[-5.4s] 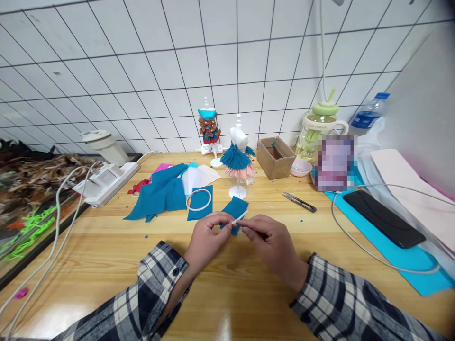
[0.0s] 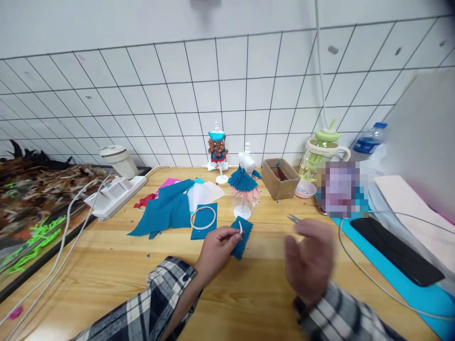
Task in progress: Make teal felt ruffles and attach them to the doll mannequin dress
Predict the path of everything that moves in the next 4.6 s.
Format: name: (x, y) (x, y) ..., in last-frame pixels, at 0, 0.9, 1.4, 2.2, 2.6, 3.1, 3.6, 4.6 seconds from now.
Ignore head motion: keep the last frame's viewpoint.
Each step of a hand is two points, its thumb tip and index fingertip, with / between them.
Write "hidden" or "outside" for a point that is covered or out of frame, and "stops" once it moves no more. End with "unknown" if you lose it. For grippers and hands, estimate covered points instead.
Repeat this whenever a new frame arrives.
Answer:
thin white tape strip: (240, 227) (243, 240) (258, 232) (279, 193) (288, 175) (296, 175) (291, 188) (282, 210)
left hand: (240, 234)/(243, 234) (242, 246)/(246, 249) (244, 257)/(249, 259) (242, 261)/(249, 262) (242, 260)/(248, 261) (243, 257)/(248, 260) (243, 259)/(249, 262) (242, 262)/(249, 264)
right hand: (278, 239)/(278, 225) (249, 242)/(249, 246) (264, 225)/(265, 228) (293, 174)/(290, 172) (295, 179)/(290, 173) (292, 174)/(287, 169) unknown

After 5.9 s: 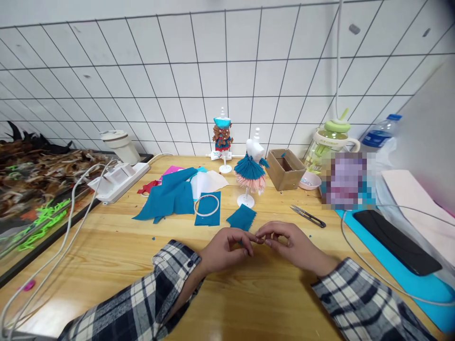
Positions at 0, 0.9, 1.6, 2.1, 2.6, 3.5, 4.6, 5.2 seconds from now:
left hand: (250, 253)/(253, 256) (249, 250)/(254, 253) (274, 245)/(269, 234) (282, 253)/(274, 240) (282, 253)/(273, 237) (230, 223)/(238, 218) (242, 213)/(247, 205) (246, 205)/(249, 193)
right hand: (267, 239)/(256, 239) (267, 238)/(261, 240) (290, 219)/(287, 221) (293, 220)/(290, 223) (300, 221)/(289, 213) (300, 215)/(290, 212) (246, 250)/(240, 245) (248, 249)/(242, 242)

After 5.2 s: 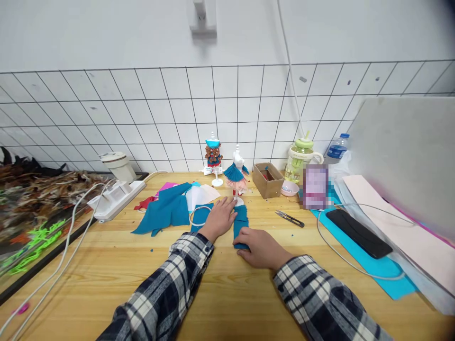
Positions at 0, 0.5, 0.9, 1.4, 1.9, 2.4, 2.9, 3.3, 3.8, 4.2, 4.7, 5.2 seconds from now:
left hand: (237, 213)/(240, 202) (242, 243)/(245, 235) (242, 251)/(242, 249) (240, 247)/(241, 251) (241, 248)/(240, 251) (241, 244)/(240, 249) stops
right hand: (240, 252)/(235, 246) (247, 248)/(246, 248) (248, 249)/(248, 249) (246, 246)/(248, 248) (246, 245)/(248, 247) (247, 243)/(248, 246) stops

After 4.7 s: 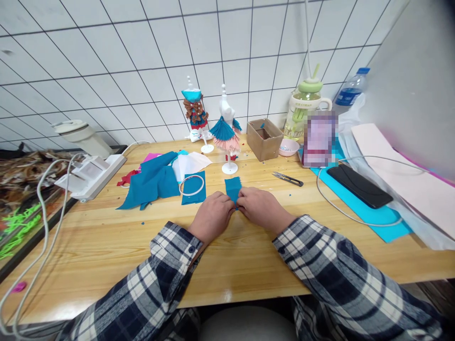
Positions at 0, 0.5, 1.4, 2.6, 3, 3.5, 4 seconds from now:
teal felt strip: (233, 189) (235, 190) (232, 193) (235, 196) (236, 197) (235, 199) (236, 201)

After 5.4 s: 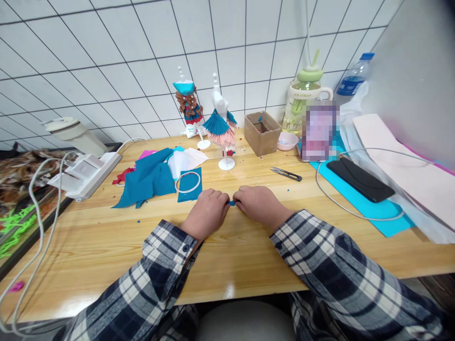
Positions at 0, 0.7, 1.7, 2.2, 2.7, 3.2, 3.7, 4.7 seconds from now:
teal felt strip: (232, 203) (237, 203) (226, 190) (227, 189) (220, 196) (233, 205) (228, 196) (228, 195)
left hand: (230, 204)/(228, 205) (230, 204)/(229, 205) (228, 193)/(228, 190) (227, 191)/(228, 190) (220, 188)/(220, 188) (230, 197)/(231, 196) (223, 190)/(228, 193) (226, 196)/(230, 193)
right hand: (238, 201)/(240, 203) (234, 209)/(232, 203) (230, 191)/(227, 193) (230, 192)/(228, 194) (230, 193)/(229, 182) (231, 194)/(229, 195) (237, 186)/(236, 189) (231, 192)/(231, 195)

